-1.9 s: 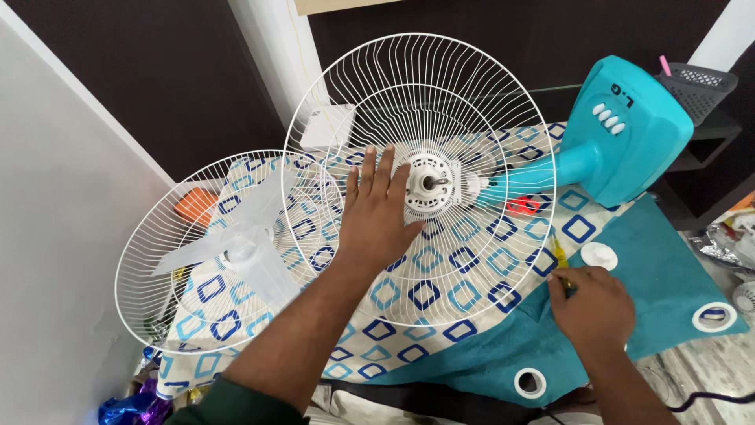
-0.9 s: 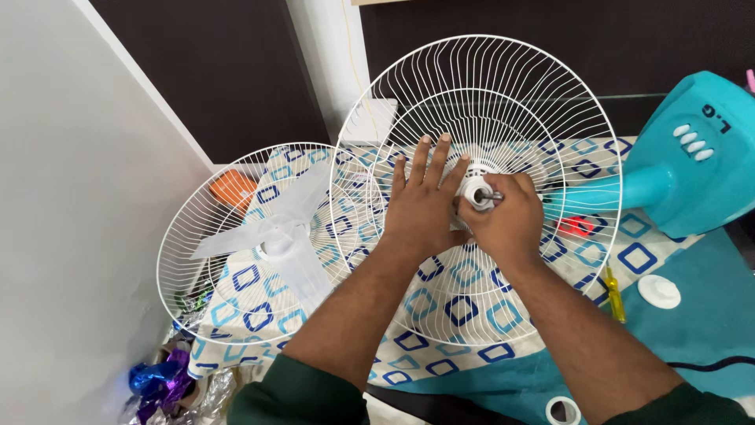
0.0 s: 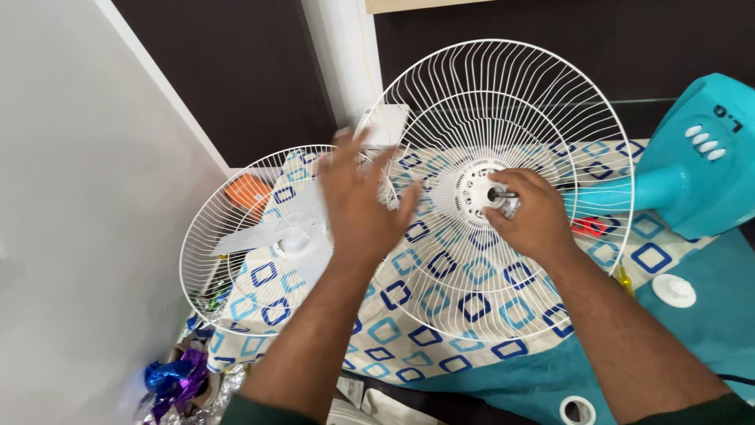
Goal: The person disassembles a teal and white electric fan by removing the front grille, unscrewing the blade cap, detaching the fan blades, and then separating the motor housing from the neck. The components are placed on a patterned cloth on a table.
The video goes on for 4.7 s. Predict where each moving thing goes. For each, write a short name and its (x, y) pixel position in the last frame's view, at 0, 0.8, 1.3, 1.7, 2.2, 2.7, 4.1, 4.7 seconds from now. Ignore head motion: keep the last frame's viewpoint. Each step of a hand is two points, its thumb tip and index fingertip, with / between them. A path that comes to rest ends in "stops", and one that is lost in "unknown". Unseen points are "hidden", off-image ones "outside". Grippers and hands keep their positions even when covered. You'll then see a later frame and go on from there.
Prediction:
left hand: (414, 189)/(390, 155) (379, 257)/(345, 198) (374, 256)/(349, 204) (373, 255)/(352, 203) (372, 254)/(351, 205) (370, 254)/(352, 206) (371, 256)/(354, 211) (370, 257)/(356, 215)
right hand: (486, 213)/(491, 179) (496, 216)/(482, 190) (470, 196)/(502, 184) (491, 215)/(478, 187) (471, 196)/(500, 187) (476, 210)/(512, 180) (475, 213)/(489, 183) (475, 213)/(490, 185)

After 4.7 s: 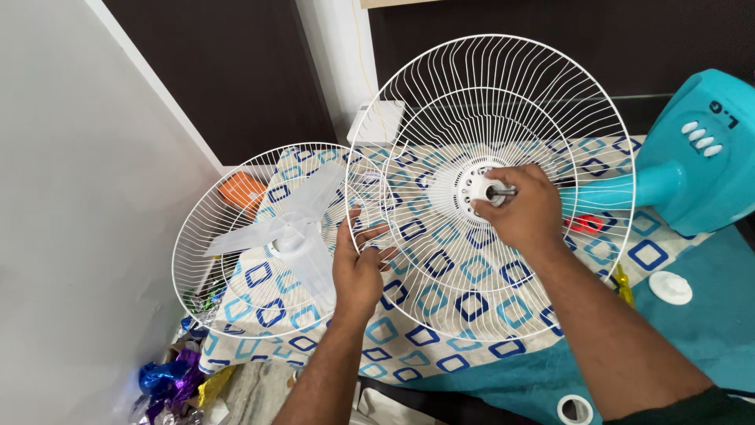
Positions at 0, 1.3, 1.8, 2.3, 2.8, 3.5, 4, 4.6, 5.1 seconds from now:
right hand: (476, 207)/(490, 180) (483, 212)/(481, 192) (478, 211)/(495, 180) (475, 208)/(500, 179) (472, 208)/(507, 178) (472, 207)/(500, 178) (484, 215)/(487, 162) (497, 210)/(481, 186) (478, 213)/(491, 177)

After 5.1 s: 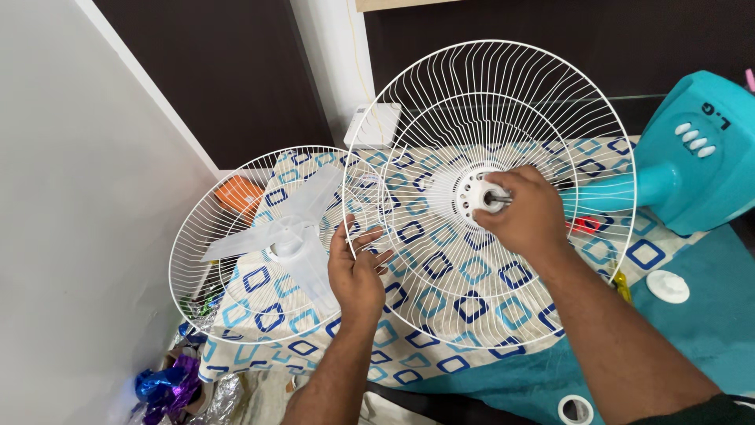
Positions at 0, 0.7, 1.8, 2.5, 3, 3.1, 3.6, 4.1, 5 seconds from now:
white plastic lock nut: (490, 197) (490, 197) (489, 202) (490, 203) (492, 197) (491, 198) (496, 202) (492, 202) (536, 213)
right hand: (476, 216)/(488, 181) (479, 222)/(485, 183) (498, 216)/(479, 203) (498, 218)/(477, 204) (477, 214)/(499, 181) (479, 219)/(486, 180) (492, 220)/(495, 202) (476, 224)/(490, 186) (519, 214)/(529, 200)

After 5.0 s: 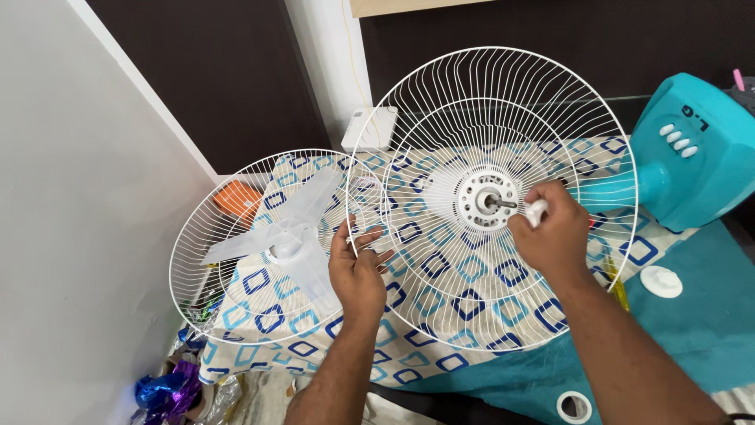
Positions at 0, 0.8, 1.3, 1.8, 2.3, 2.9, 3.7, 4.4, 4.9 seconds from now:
white wire rear fan grille: (487, 198) (486, 198) (498, 203) (509, 231) (503, 257) (521, 282) (521, 290) (461, 247) (408, 215)
white plastic lock nut: (534, 213) (526, 234) hidden hidden hidden (522, 305) (522, 321) (566, 296) (606, 272)
teal fan stand with white motor: (638, 184) (638, 184) (641, 183) (646, 185) (650, 195) (659, 215) (671, 235) (662, 226) (662, 226)
left hand: (367, 253)/(352, 217) (368, 254)/(352, 216) (375, 258)/(359, 216) (379, 275)/(366, 234) (373, 300)/(361, 259) (384, 319)/(372, 274) (380, 321)/(371, 279) (331, 309)/(318, 277) (301, 312)/(282, 282)
right hand: (518, 214)/(527, 200) (516, 202)/(499, 212) (521, 201)/(503, 212) (504, 235)/(514, 247) (494, 261)/(494, 270) (496, 287)/(498, 288) (495, 298)/(497, 306) (514, 278)/(509, 254) (562, 249)/(595, 243)

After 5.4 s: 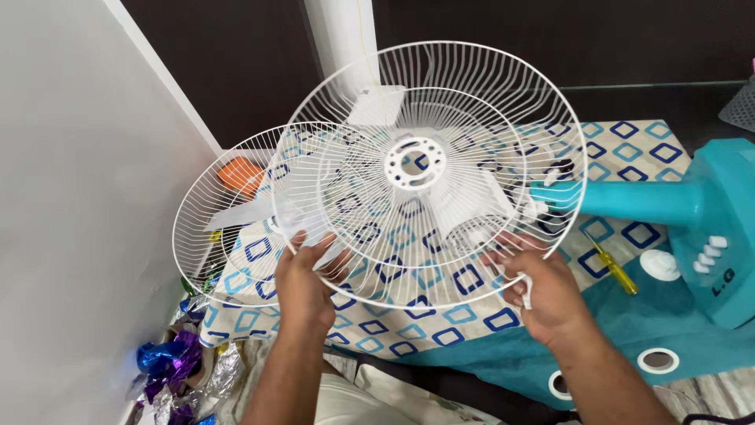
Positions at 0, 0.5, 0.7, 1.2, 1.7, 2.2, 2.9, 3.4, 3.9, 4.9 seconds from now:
white wire rear fan grille: (418, 166) (466, 160) (465, 165) (428, 163) (310, 202) (281, 209) (281, 209) (280, 210) (284, 213) (273, 218)
white plastic lock nut: (525, 289) (556, 279) (554, 277) (518, 265) hidden hidden (402, 275) (401, 262) (339, 240) (309, 265)
translucent three-blade fan rotor: (287, 210) (284, 211) (282, 204) (241, 177) (231, 184) (270, 194) (265, 196) (272, 199) stops
left hand: (312, 251)/(307, 234) (335, 236)/(297, 219) (341, 245)/(298, 216) (283, 225)/(253, 200) (264, 255)/(241, 220) (289, 264)/(275, 229) (276, 256)/(267, 232) (322, 299)/(308, 283) (336, 299)/(330, 291) (347, 274)/(336, 268)
right hand: (510, 259)/(495, 236) (547, 248)/(538, 229) (545, 246)/(535, 231) (501, 235)/(497, 222) (380, 219)/(383, 239) (379, 228)/(405, 229) (381, 250)/(391, 258) (404, 258)/(399, 238) (348, 240)/(344, 224) (479, 299)/(483, 290)

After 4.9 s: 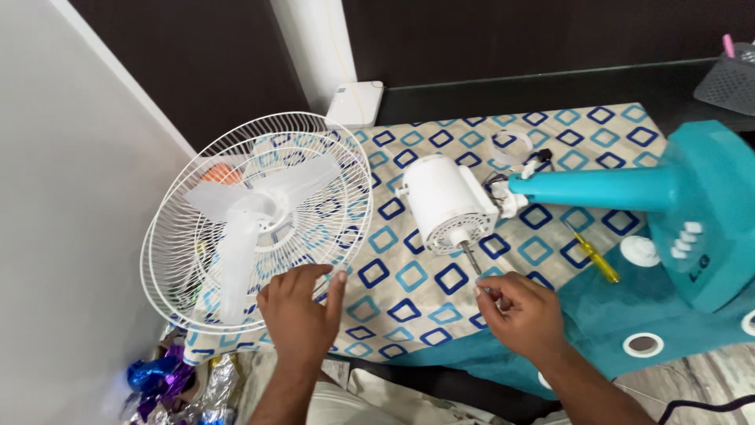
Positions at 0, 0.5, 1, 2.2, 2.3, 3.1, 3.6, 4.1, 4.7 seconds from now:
white plastic lock nut: (301, 271) (285, 287) stops
yellow screwdriver: (596, 256) (595, 256) (562, 271) stops
left hand: (341, 277)/(329, 272) (455, 289)/(455, 268) (428, 246)/(411, 211) (453, 238)/(406, 186) stops
right hand: (478, 292)/(481, 282) (594, 277)/(602, 254) (583, 280)/(570, 258) (549, 169)/(541, 157) (526, 177)/(538, 160) (526, 176)/(541, 174) (533, 179)/(522, 174) (547, 188)/(534, 189) (533, 192)/(524, 190)

